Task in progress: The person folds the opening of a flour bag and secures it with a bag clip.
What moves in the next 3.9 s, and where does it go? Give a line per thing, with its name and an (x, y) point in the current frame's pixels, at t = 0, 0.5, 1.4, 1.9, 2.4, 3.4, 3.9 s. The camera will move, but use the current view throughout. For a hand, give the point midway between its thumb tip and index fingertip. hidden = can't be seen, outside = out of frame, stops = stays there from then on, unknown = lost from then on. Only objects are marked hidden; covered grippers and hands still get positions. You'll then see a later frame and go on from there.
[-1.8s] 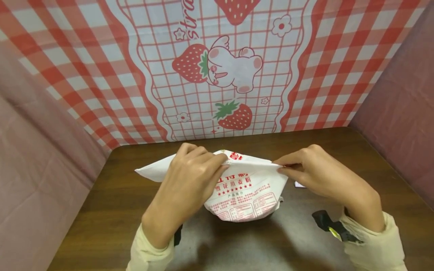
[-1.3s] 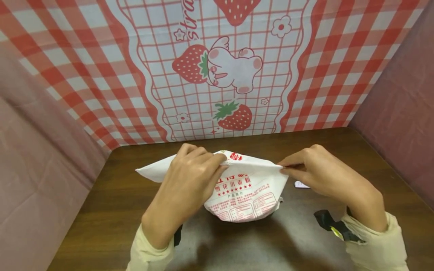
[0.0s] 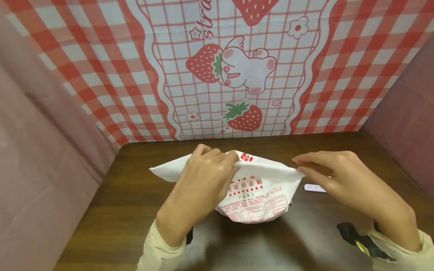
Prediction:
purple bag clip: (316, 187) (316, 187) (316, 187) (316, 187) (316, 187) (345, 193) (350, 195)
right hand: (300, 167) (318, 172) (331, 173) (335, 170) (336, 178) (336, 184) (333, 182)

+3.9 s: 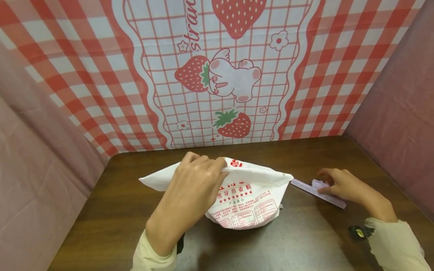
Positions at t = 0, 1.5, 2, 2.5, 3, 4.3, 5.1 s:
purple bag clip: (318, 190) (320, 171) (323, 167) (322, 168) hidden (260, 177) (260, 176)
right hand: (319, 184) (321, 171) (325, 168) (323, 169) (300, 180) (273, 175) (273, 177)

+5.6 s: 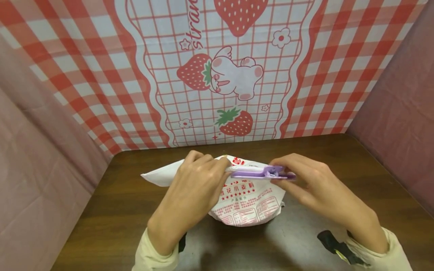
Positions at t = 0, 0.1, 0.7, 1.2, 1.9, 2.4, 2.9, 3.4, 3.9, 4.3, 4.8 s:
purple bag clip: (269, 173) (269, 173) (271, 174) (271, 169) (286, 161) (287, 162) (282, 160) (272, 158) (266, 160) stops
right hand: (276, 176) (276, 176) (278, 177) (283, 178) (294, 170) (297, 168) (295, 170) (286, 163) (282, 165) stops

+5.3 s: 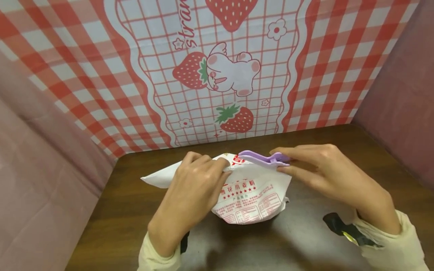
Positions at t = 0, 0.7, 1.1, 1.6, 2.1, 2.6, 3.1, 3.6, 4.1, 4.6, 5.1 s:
purple bag clip: (267, 160) (267, 162) (267, 164) (266, 166) (267, 166) (267, 169) (266, 172) (265, 171) (264, 173) (263, 171) (265, 169)
right hand: (280, 163) (279, 166) (280, 166) (277, 170) (277, 171) (276, 173) (274, 175) (274, 174) (271, 176) (269, 175) (269, 171)

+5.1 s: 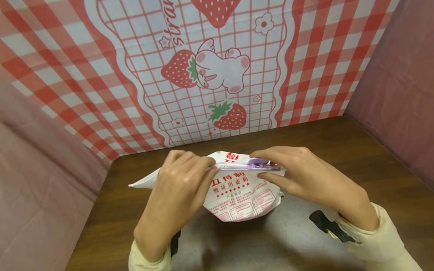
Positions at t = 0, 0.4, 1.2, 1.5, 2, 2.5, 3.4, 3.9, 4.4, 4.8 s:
purple bag clip: (254, 165) (252, 165) (254, 164) (253, 165) (253, 164) (254, 155) (255, 151) (254, 154) (256, 159) (255, 167)
left hand: (221, 167) (220, 167) (221, 167) (222, 167) (221, 167) (216, 156) (214, 159) unknown
right hand: (259, 167) (260, 166) (260, 167) (259, 168) (259, 166) (259, 159) (259, 155) (259, 158) (259, 162) (274, 161)

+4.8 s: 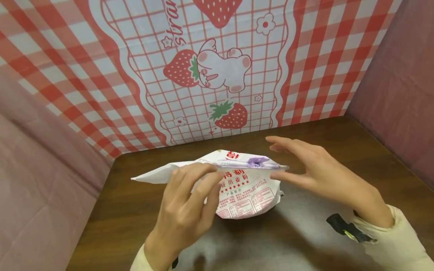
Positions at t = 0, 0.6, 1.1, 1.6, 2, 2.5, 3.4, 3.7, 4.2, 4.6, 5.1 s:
left hand: (226, 180) (215, 205) (215, 206) (223, 204) (227, 205) (230, 203) (232, 201) (232, 201) (231, 201) stops
right hand: (273, 160) (282, 178) (281, 186) (273, 191) (272, 190) (273, 190) (274, 193) (273, 193) (273, 193) (273, 191) (272, 189)

